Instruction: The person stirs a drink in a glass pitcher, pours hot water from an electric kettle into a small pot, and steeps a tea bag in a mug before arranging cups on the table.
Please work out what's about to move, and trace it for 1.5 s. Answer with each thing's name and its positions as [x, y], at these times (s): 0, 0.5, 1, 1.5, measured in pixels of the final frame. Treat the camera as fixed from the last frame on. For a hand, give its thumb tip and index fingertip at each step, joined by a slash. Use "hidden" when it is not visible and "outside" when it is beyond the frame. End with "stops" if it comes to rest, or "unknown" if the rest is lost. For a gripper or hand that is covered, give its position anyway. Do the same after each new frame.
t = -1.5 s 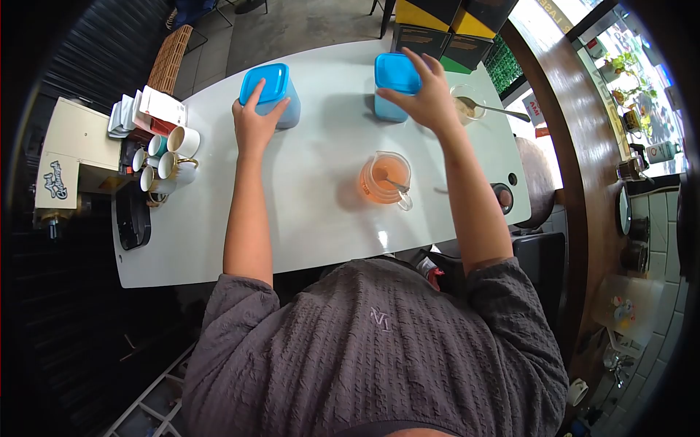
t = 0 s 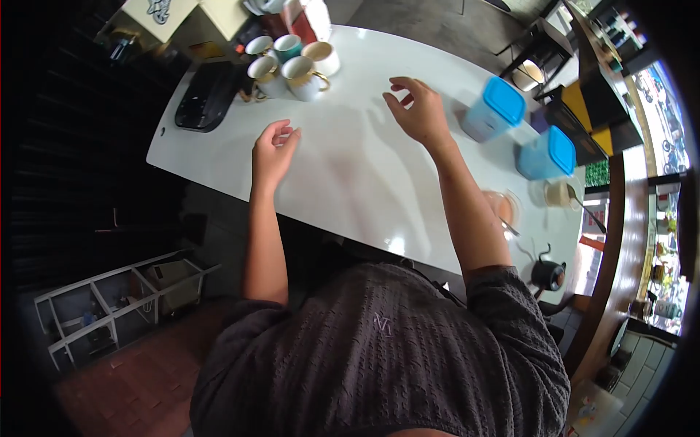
left hand: [298, 129]/[288, 119] [262, 112]/[261, 103] [292, 109]/[296, 103] [320, 100]/[324, 108]
right hand: [388, 94]/[394, 79] [319, 81]/[325, 74] [329, 116]/[327, 103] [395, 141]/[396, 127]

